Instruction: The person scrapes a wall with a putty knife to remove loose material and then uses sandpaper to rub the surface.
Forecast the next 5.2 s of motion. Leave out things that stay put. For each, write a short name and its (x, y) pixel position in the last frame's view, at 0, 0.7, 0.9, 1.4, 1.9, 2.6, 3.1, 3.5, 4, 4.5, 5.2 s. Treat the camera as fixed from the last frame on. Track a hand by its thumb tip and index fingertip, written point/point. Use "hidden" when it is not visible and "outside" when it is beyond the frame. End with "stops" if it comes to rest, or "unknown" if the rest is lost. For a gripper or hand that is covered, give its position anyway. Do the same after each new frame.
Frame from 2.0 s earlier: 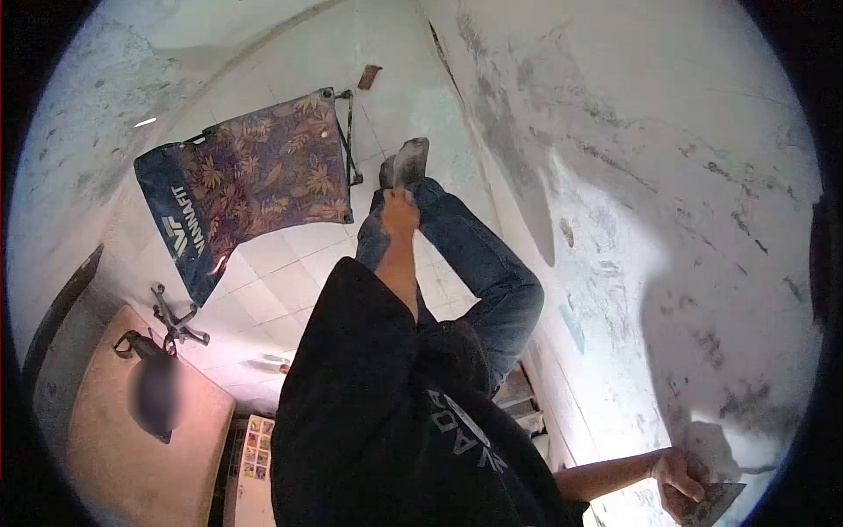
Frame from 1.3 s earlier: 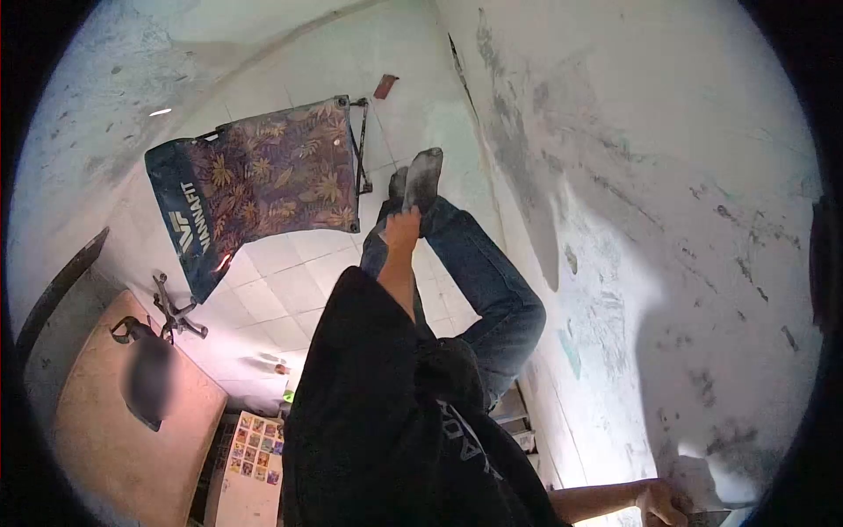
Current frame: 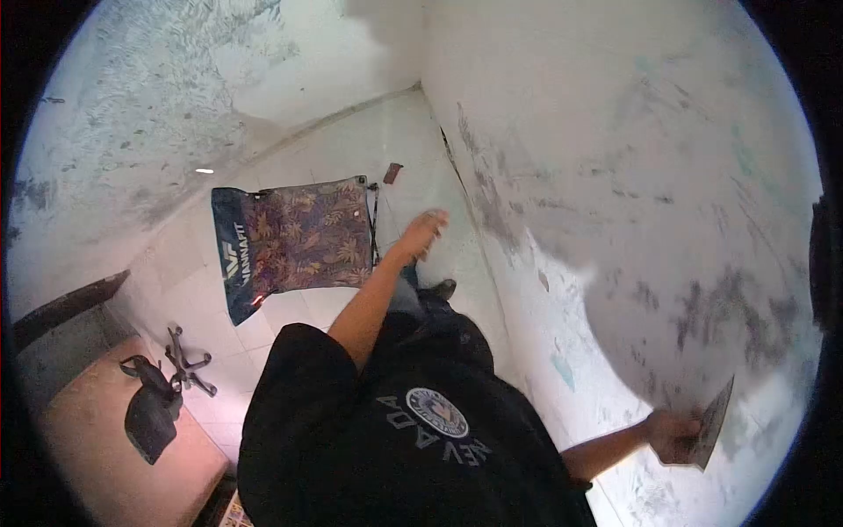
metal putty knife: (713, 424) (680, 226) (688, 235) (690, 228) (527, 93) (482, 144) (485, 178) (486, 274) (487, 336) (482, 373) (518, 229)
rolled piece of sandpaper: hidden (630, 169) (657, 181) (664, 169) hidden hidden hidden hidden hidden hidden hidden
left hand: (440, 218)/(445, 221) (660, 204)/(671, 183) (685, 221)/(688, 211) (693, 204)/(688, 201) (556, 53)/(549, 76) (519, 124)/(511, 136) (520, 169)/(509, 177) (501, 284)/(484, 285) (505, 334)/(481, 333) (493, 374)/(478, 364) (529, 234)/(509, 242)
right hand: (699, 427)/(706, 436) (668, 260)/(671, 273) (676, 268)/(675, 282) (675, 257)/(679, 264) (553, 340)/(559, 347) (470, 379)/(474, 384) (440, 396)/(444, 402) (430, 395)/(433, 410) (400, 415)/(402, 424) (367, 396)/(369, 399) (467, 337)/(452, 339)

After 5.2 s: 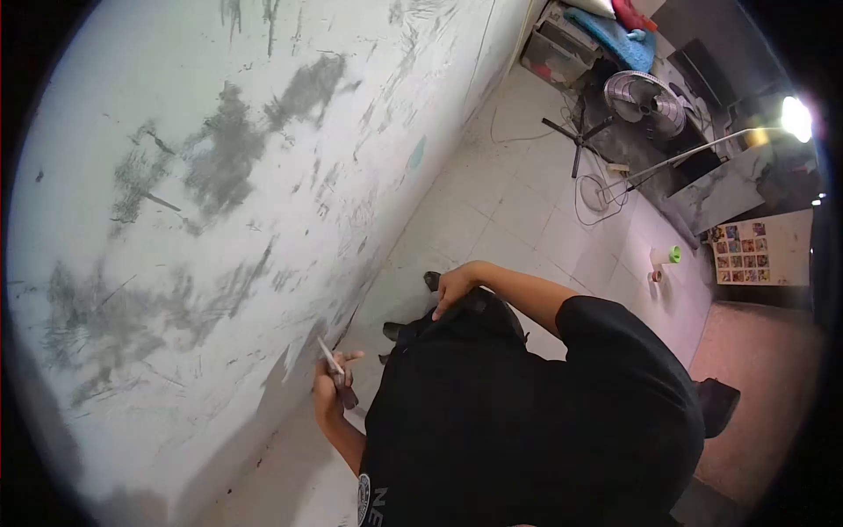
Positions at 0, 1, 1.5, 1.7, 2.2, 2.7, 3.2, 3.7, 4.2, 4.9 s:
metal putty knife: (333, 364) (246, 398) (218, 417) (218, 406) (222, 399) (214, 400) (223, 393) stops
rolled piece of sandpaper: hidden (253, 437) (229, 461) (227, 445) (224, 443) (227, 442) (230, 435) stops
left hand: (329, 352)/(346, 361) (237, 417)/(248, 414) (218, 434)/(208, 427) (219, 421)/(211, 413) (217, 418)/(213, 415) (216, 412)/(212, 408) (218, 409)/(216, 406) (224, 402)/(222, 401) stops
right hand: (435, 318)/(450, 313) (275, 401)/(277, 390) (244, 414)/(246, 405) (242, 407)/(244, 397) (245, 400)/(245, 386) (230, 398)/(239, 395) (239, 390)/(246, 384) (242, 389)/(247, 381) (242, 391)/(242, 379) (232, 395)/(237, 388)

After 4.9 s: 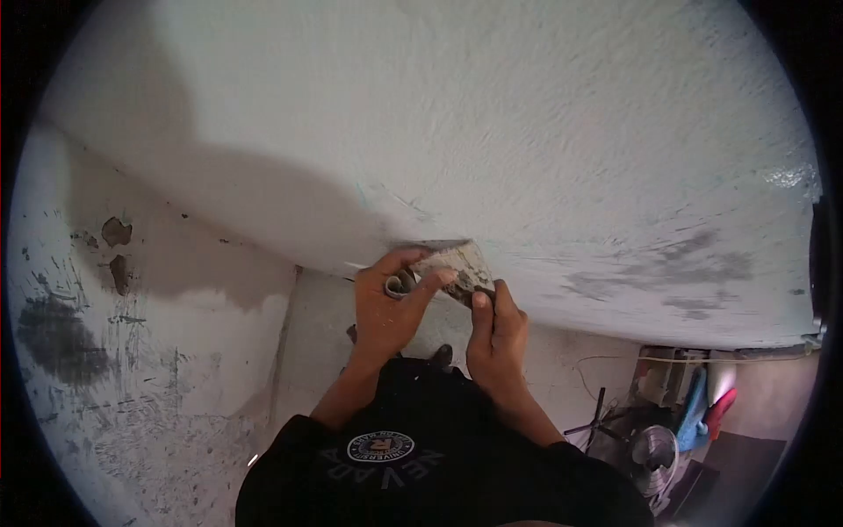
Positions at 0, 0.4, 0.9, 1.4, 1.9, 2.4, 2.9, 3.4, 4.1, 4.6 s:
rolled piece of sandpaper: (395, 285) (392, 293) (391, 284) (381, 279) (378, 280) (375, 286) (380, 292) (383, 293) (376, 283) (370, 281)
left hand: (447, 273)/(434, 264) (442, 276)/(431, 264) (443, 274)/(432, 263) (434, 269)/(423, 257) (432, 277)/(420, 266) (428, 273)/(416, 263) (432, 270)/(415, 258) (438, 276)/(422, 265) (432, 274)/(422, 264) (423, 262)/(418, 258)
right hand: (473, 292)/(476, 292) (472, 307)/(475, 304) (470, 298)/(472, 299) (466, 298)/(468, 299) (460, 299)/(462, 302) (456, 296)/(456, 295) (463, 298)/(461, 300) (467, 305)/(471, 297) (465, 300)/(471, 293) (461, 298)/(468, 294)

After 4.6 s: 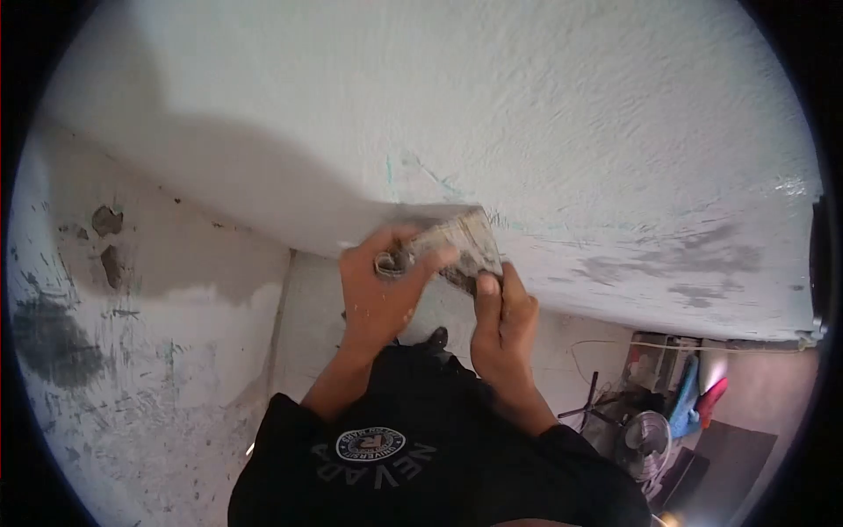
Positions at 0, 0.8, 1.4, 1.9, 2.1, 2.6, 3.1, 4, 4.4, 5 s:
metal putty knife: (462, 248) (462, 241) (489, 299) (469, 313) (485, 304) (491, 264) (495, 256) (490, 250) (496, 257) (496, 250)
rolled piece of sandpaper: (387, 263) (372, 255) (243, 332) (445, 351) hidden hidden hidden hidden hidden hidden
left hand: (444, 244)/(436, 240) (423, 238)/(413, 227) (271, 356)/(265, 344) (488, 351)/(489, 317) (496, 312)/(498, 297) (490, 268)/(490, 265) (493, 255)/(502, 273) (486, 243)/(504, 269) (479, 252)/(498, 270) (499, 254)/(508, 283)
right hand: (480, 281)/(485, 277) (483, 265)/(473, 263) (509, 318)/(491, 312) (501, 338)/(505, 299) (515, 330)/(528, 300) (510, 296)/(519, 278) (512, 281)/(526, 269) (508, 273)/(519, 265) (518, 282)/(527, 275) (513, 281)/(526, 271)

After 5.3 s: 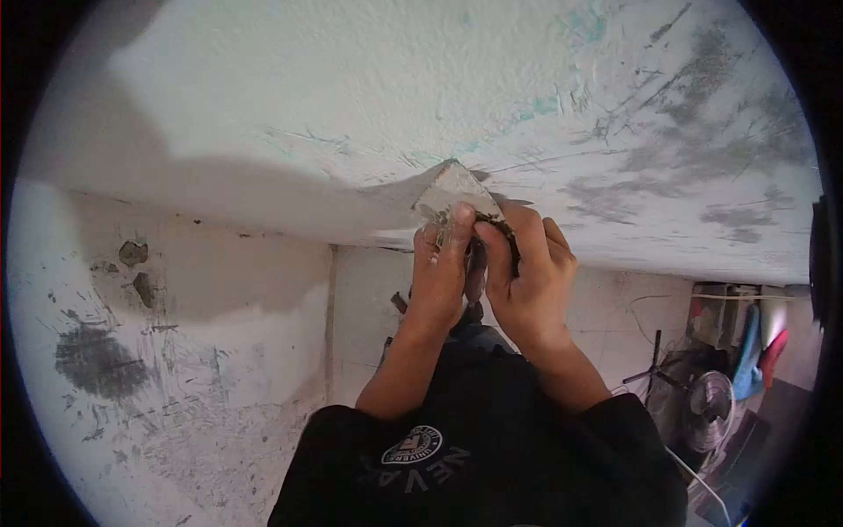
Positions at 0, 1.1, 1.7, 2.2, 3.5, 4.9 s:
metal putty knife: (458, 198) (459, 209) (443, 197) (416, 180) (423, 185) (419, 192)
left hand: (457, 205)/(491, 233) (452, 205)/(484, 238) (446, 205)/(472, 232) (423, 196)/(456, 222) (422, 200)/(461, 241) (415, 193)/(454, 231)
right hand: (486, 226)/(499, 218) (477, 230)/(486, 218) (471, 223)/(474, 216) (448, 210)/(449, 205) (443, 220)/(452, 219) (439, 221)/(449, 228)

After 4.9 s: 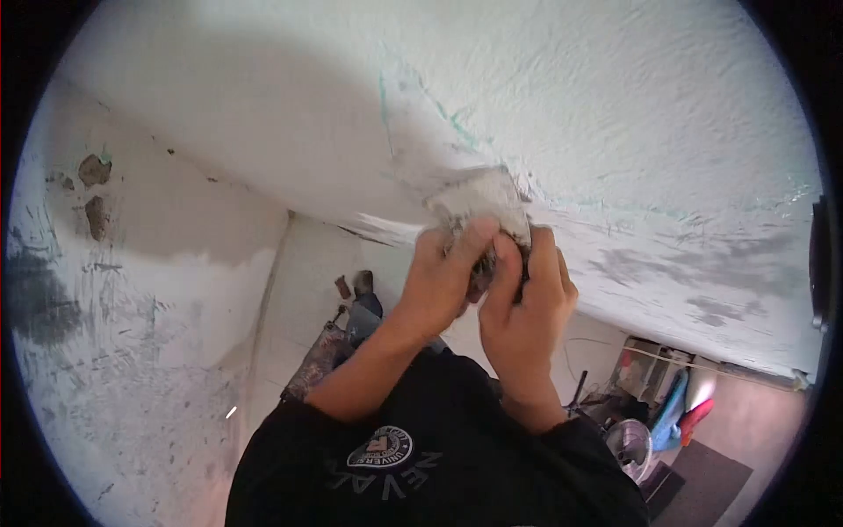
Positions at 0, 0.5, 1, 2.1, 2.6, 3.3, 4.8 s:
metal putty knife: (482, 208) (480, 198) (465, 181) (481, 212) (480, 204) (451, 190) (496, 225)
left hand: (481, 208)/(495, 254) (473, 203)/(495, 244) (459, 213)/(490, 239) (463, 220)/(494, 267) (462, 220)/(491, 243) (445, 219)/(463, 233) (476, 229)/(464, 209)
right hand: (499, 245)/(505, 255) (504, 236)/(510, 241) (489, 232)/(499, 233) (492, 235)/(504, 249) (500, 247)/(508, 254) (465, 222)/(477, 225) (515, 266)/(527, 271)

